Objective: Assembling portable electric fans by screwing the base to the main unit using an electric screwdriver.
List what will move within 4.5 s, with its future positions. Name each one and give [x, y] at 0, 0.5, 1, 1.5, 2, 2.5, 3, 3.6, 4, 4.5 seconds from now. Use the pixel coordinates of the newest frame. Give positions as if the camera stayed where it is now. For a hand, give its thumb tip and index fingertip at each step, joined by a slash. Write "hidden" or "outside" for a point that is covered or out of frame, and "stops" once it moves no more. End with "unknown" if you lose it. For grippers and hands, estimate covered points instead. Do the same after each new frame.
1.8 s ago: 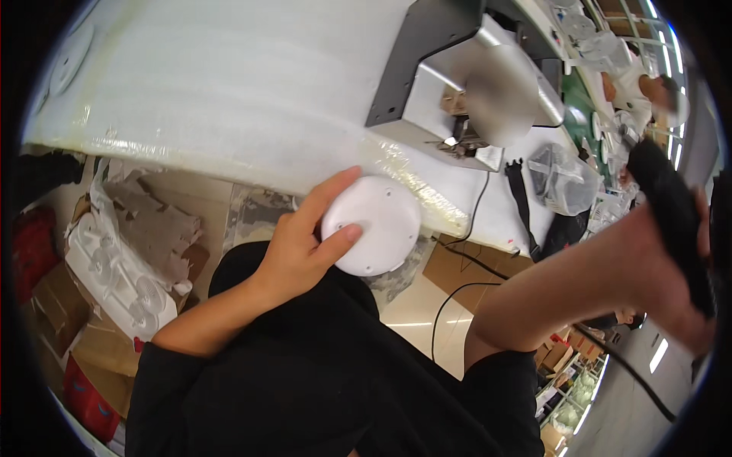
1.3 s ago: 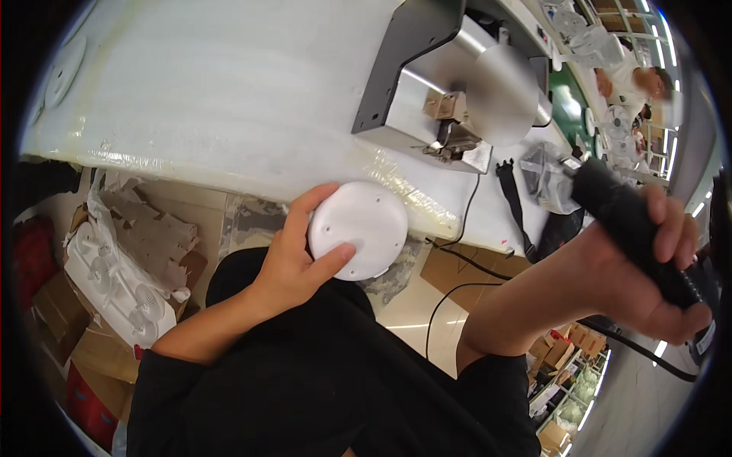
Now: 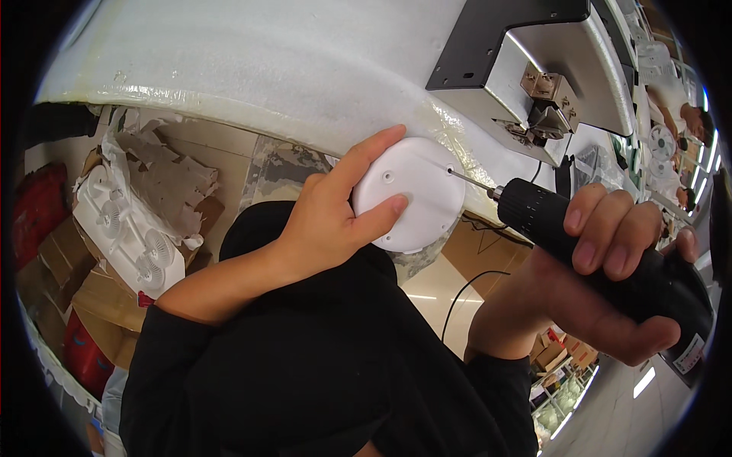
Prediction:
black electric screwdriver: [606, 257] [599, 253] [649, 328] [672, 257] [622, 254] [611, 248] [612, 224] [667, 233] [635, 236] [664, 284]
white portable fan: [408, 194] [408, 194] [405, 193] [405, 194] [411, 196] [411, 196] [411, 196] [340, 246] [321, 258] [280, 291]
left hand: [394, 206]/[395, 136] [396, 203]/[397, 135] [387, 195]/[381, 128] [380, 201]/[383, 145] [392, 199]/[398, 143] [392, 199]/[398, 142] [391, 199]/[399, 146] [252, 187]/[291, 194] [226, 218]/[266, 207] [225, 232]/[287, 170]
right hand: [648, 374]/[694, 239] [629, 373]/[668, 230] unknown

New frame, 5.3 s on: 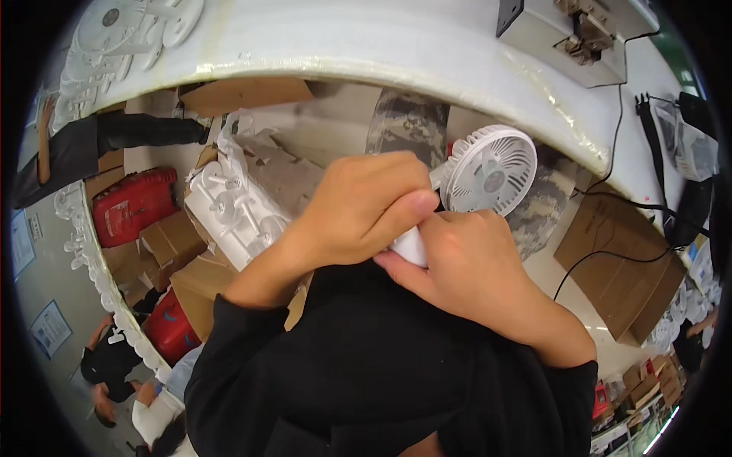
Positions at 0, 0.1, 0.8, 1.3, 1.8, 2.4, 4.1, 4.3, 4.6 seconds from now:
white portable fan: [440, 200] [428, 210] [455, 188] [468, 177] [360, 185] outside stops
white portable fan: hidden hidden hidden hidden hidden hidden hidden [110, 93] [382, 156]
left hand: [414, 199]/[417, 202] [407, 184]/[402, 203] [289, 100]/[359, 90] [321, 118]/[372, 121] [283, 163]/[291, 184] unknown
right hand: [401, 252]/[436, 241] [396, 262]/[428, 251] [474, 166]/[454, 172] [528, 139]/[476, 127] [333, 250]/[332, 225] [647, 238]/[644, 220] unknown

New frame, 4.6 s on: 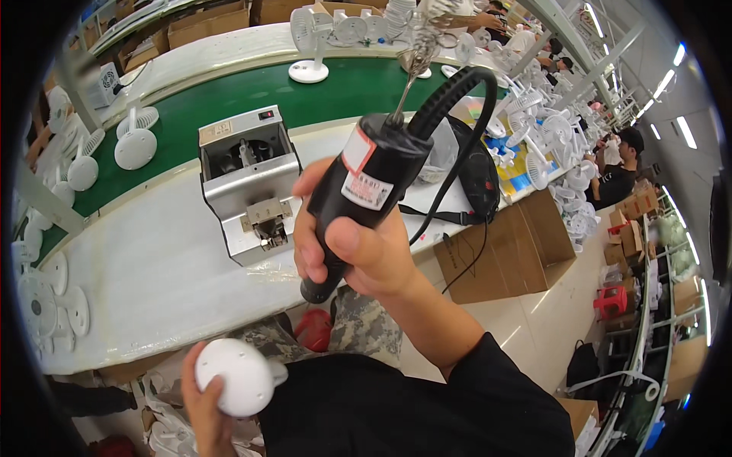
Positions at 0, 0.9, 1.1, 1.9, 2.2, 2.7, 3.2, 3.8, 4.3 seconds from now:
black electric screwdriver: [357, 194] [311, 192] [294, 199] [339, 200] [348, 194] [396, 210] [415, 326] [457, 307] [441, 314]
white portable fan: [236, 377] [281, 333] [280, 334] hidden hidden [283, 333] [303, 350] [365, 316] [353, 318]
white portable fan: hidden hidden hidden hidden hidden hidden [94, 117] [146, 86] [156, 85]
left hand: [221, 386]/[200, 346] [273, 337]/[256, 307] [272, 335]/[255, 307] unknown
right hand: [325, 238]/[300, 181] [336, 163]/[279, 130] [315, 177]/[253, 146] [369, 177]/[317, 131] [371, 160]/[318, 126] [429, 168]/[368, 142] [421, 362]/[356, 317] [440, 352]/[397, 308] [402, 348]/[370, 301]

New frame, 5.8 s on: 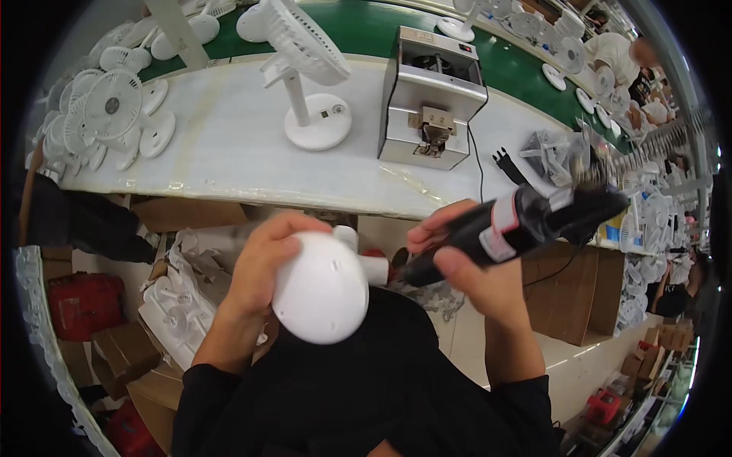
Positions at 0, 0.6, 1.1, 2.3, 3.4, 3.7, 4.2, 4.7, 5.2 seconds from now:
black electric screwdriver: [486, 236] [329, 230] [216, 234] [285, 196] [372, 213] [393, 222] [389, 212] [382, 211] [377, 213]
white portable fan: [323, 286] [274, 313] [226, 321] [318, 291] [409, 295] [430, 295] [425, 289] [420, 287] [416, 289]
white portable fan: [307, 82] [307, 82] [302, 66] [655, 274] [644, 287] [641, 289] stops
left hand: [312, 239]/[326, 198] [307, 269]/[314, 243] [236, 281]/[241, 264] [314, 238]/[337, 213] [418, 252]/[401, 233] [452, 257]/[409, 233] [449, 248]/[403, 223] [444, 245]/[399, 220] [439, 247]/[395, 222]
right hand: [428, 270]/[426, 216] [374, 344]/[352, 284] [289, 131]/[302, 97] [650, 285]/[654, 289] [641, 297]/[639, 302] stops

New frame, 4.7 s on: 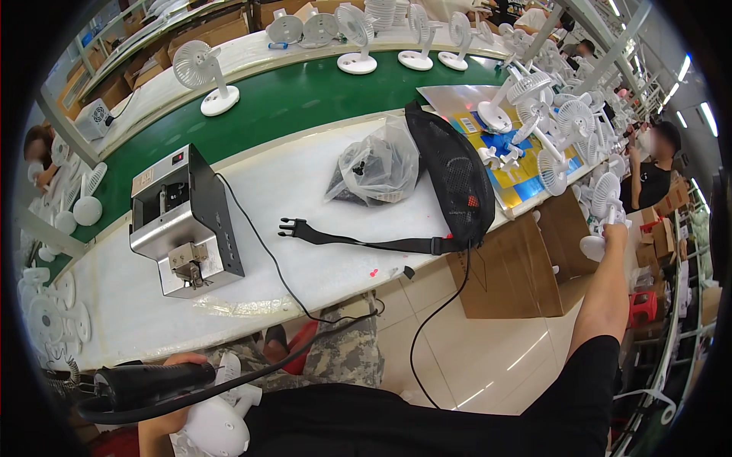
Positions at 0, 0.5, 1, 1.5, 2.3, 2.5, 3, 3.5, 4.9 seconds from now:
black electric screwdriver: [152, 380] [152, 382] [152, 379] [149, 367] [181, 309] [202, 310] [180, 326] [207, 245] [182, 261]
white portable fan: [218, 419] [218, 420] [218, 420] [210, 414] [247, 410] [252, 416] [226, 360] [240, 359] [242, 357]
left hand: [196, 394]/[201, 361] [195, 395]/[201, 362] [195, 394]/[198, 361] [193, 385]/[192, 357] [224, 361]/[228, 336] [228, 381]/[219, 352] [214, 366]/[213, 353] [226, 364]/[242, 357] [231, 357]/[244, 355]
right hand: [610, 226]/[611, 231] [612, 226]/[611, 230] [616, 227]/[614, 229] [628, 226]/[626, 226] [209, 386]/[183, 308] [193, 341]/[184, 280] [148, 363]/[114, 252] [84, 234]/[93, 147] [106, 272]/[114, 209]

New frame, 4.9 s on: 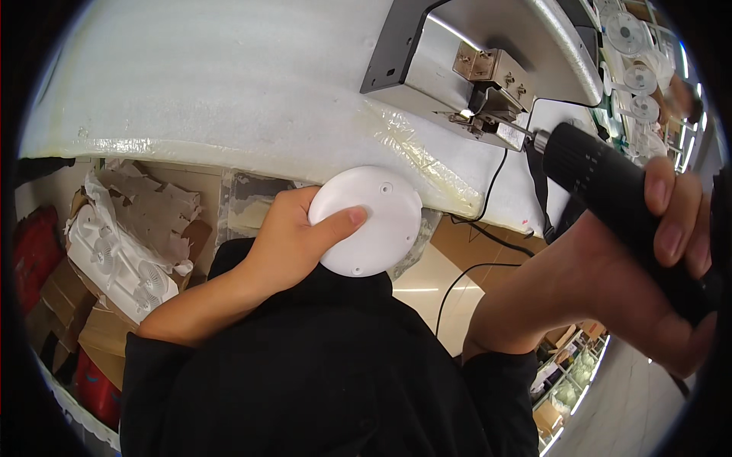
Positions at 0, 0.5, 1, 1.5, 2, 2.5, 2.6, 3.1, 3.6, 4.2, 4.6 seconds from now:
black electric screwdriver: [635, 217] [564, 276] [525, 271] [516, 284] [647, 246] [574, 297] [568, 296] [562, 291] [547, 322] [640, 302] [638, 242]
left hand: [356, 217]/[354, 211] [360, 216]/[359, 212] [361, 217]/[359, 212] [361, 213]/[360, 207] [341, 225]/[346, 217] [358, 226]/[368, 221] [360, 225]/[369, 220] [360, 224]/[365, 212] [358, 222]/[361, 213] [339, 229]/[334, 217] [344, 225]/[324, 200]

